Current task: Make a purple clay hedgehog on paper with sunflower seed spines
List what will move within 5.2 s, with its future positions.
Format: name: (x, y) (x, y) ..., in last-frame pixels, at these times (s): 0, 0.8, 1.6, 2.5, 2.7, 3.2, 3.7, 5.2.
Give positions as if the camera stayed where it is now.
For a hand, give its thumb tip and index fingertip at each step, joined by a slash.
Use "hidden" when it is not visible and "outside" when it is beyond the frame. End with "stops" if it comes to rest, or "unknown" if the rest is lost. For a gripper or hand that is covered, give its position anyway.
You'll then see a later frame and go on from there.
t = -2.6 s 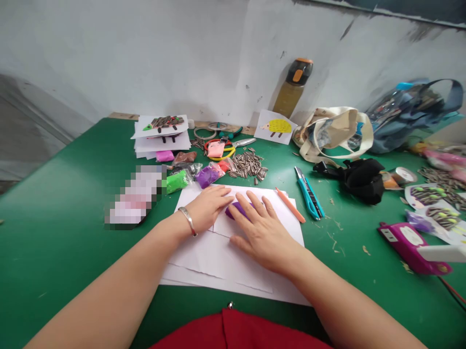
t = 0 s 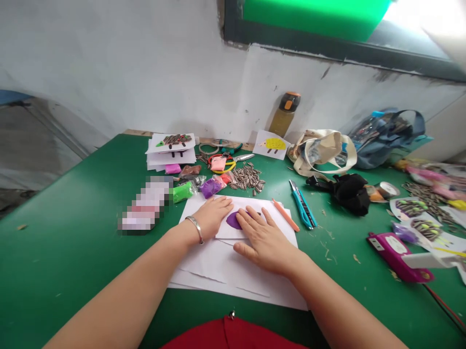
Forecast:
left hand: (224, 217)/(235, 208) (219, 217)/(233, 207) (219, 217)/(233, 207) (222, 217)/(234, 208) (223, 216)/(235, 208) (225, 215)/(235, 208) (224, 215)/(235, 208) (234, 233)/(235, 207)
right hand: (234, 246)/(236, 214) (228, 244)/(231, 212) (236, 245)/(239, 214) (260, 213)/(252, 216) (265, 210)/(259, 214) (261, 214)/(258, 221) (265, 213)/(262, 222) (261, 223)/(261, 233)

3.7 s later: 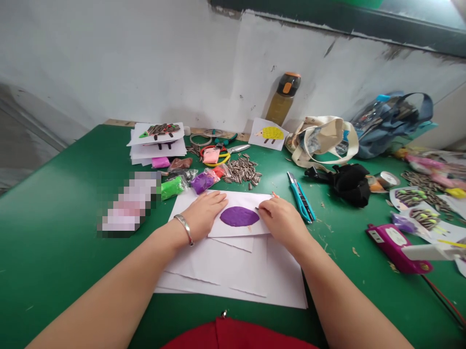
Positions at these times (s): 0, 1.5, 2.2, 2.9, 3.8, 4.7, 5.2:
left hand: (218, 212)/(229, 203) (228, 231)/(229, 203) (228, 230)/(230, 203) (229, 230)/(230, 203) (228, 230)/(231, 203) (232, 220)/(230, 205) (227, 213)/(229, 206)
right hand: (261, 209)/(257, 218) (257, 220)/(257, 230) (260, 217)/(258, 227) (262, 214)/(259, 224) (257, 211)/(253, 219) (257, 206)/(253, 209) (256, 206)/(252, 210)

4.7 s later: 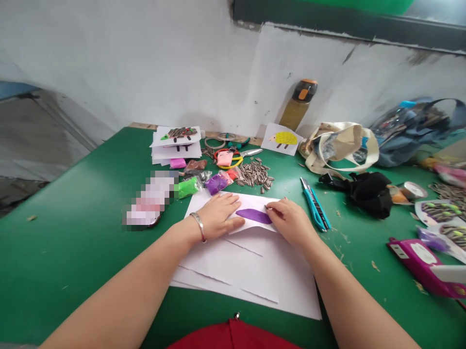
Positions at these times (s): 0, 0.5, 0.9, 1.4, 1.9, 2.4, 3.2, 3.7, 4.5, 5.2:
plastic bag of red clay: (232, 174) (232, 174) (232, 174) (232, 174) (238, 173) (236, 199) (234, 199) (234, 208) (231, 215) (231, 213)
single sunflower seed: (267, 207) (267, 207) (266, 207) (265, 191) hidden hidden hidden hidden hidden hidden
left hand: (245, 221)/(243, 206) (240, 214)/(242, 207) (228, 196)/(233, 190) (223, 195)/(225, 184) (224, 195)/(226, 186) (244, 201)/(243, 190) (241, 204)/(241, 191) (247, 211)/(246, 214) (244, 213)/(238, 218) (246, 208)/(242, 215)
right hand: (270, 210)/(265, 212) (269, 209)/(264, 213) (269, 209)/(264, 213) (259, 191)/(256, 196) (246, 172)/(240, 170) (248, 202)/(243, 184) (251, 201)/(247, 203) (248, 209)/(238, 205) (241, 213)/(239, 221) (243, 214)/(239, 218)

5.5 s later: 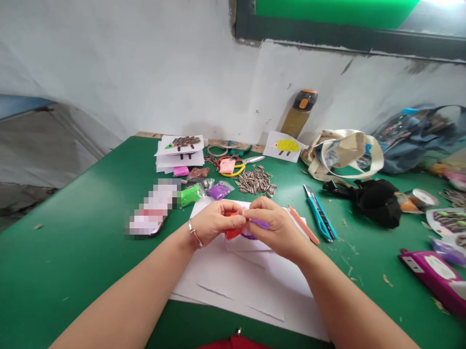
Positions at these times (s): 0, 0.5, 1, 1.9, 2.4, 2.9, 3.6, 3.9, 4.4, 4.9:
plastic bag of red clay: (234, 225) (234, 226) (233, 221) (231, 208) (230, 206) (227, 202) (229, 206) (232, 209) (238, 218) (238, 218)
small piece of red clay: hidden hidden hidden (257, 201) hidden hidden (259, 199) (259, 201) (251, 205) (249, 211)
left hand: (251, 220)/(244, 222) (253, 221)/(246, 220) (251, 217)/(244, 216) (241, 199)/(238, 198) (239, 200)/(237, 198) (234, 200)/(235, 198) (236, 197)/(236, 197) (241, 199)/(238, 199) (248, 208)/(247, 207) (249, 209)/(248, 208)
right hand: (248, 223)/(244, 231) (247, 230)/(242, 226) (248, 224)/(245, 224) (260, 200)/(256, 195) (263, 197)/(264, 203) (262, 198)/(258, 195) (263, 195)/(258, 198) (262, 198)/(259, 196) (253, 207)/(252, 204) (254, 213)/(246, 214)

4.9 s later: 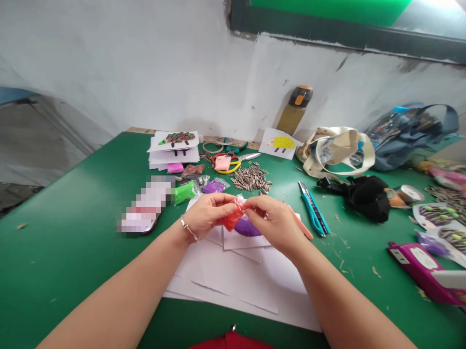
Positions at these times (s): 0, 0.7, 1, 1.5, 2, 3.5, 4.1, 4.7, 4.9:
plastic bag of red clay: (233, 215) (234, 216) (235, 216) (234, 208) (238, 204) (231, 209) (231, 227) (231, 228) (231, 224)
left hand: (244, 206)/(243, 205) (245, 208)/(245, 206) (243, 204)/(242, 204) (249, 213)/(248, 211) (243, 206)/(241, 212) (238, 213)/(241, 206) (244, 215)/(240, 216) (244, 216)/(238, 219) (243, 213)/(237, 215)
right hand: (249, 210)/(241, 211) (246, 204)/(248, 203) (248, 201)/(252, 200) (243, 204)/(248, 202) (247, 203)/(248, 203) (240, 210)/(233, 209) (243, 213)/(235, 212) (239, 218)/(242, 218) (248, 211)/(250, 211)

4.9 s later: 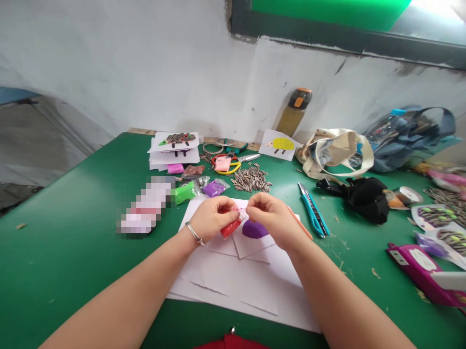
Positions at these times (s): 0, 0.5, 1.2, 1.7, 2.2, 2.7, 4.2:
small white paper with purple clay oval: (256, 229) (256, 229) (256, 229) (256, 229) (256, 229) (258, 227) (249, 219)
plastic bag of red clay: (232, 225) (229, 218) (229, 221) (234, 207) (221, 193) stops
left hand: (243, 213)/(237, 216) (239, 201)/(234, 206) (243, 203)/(238, 209) (242, 211)/(240, 200) (242, 241)/(240, 220) (246, 255)/(244, 224) (248, 204)/(243, 219)
right hand: (248, 211)/(250, 212) (250, 202)/(248, 206) (246, 209)/(237, 206) (257, 198)/(252, 196) (264, 193)/(261, 190) (260, 204)/(260, 198) (260, 207)/(252, 202)

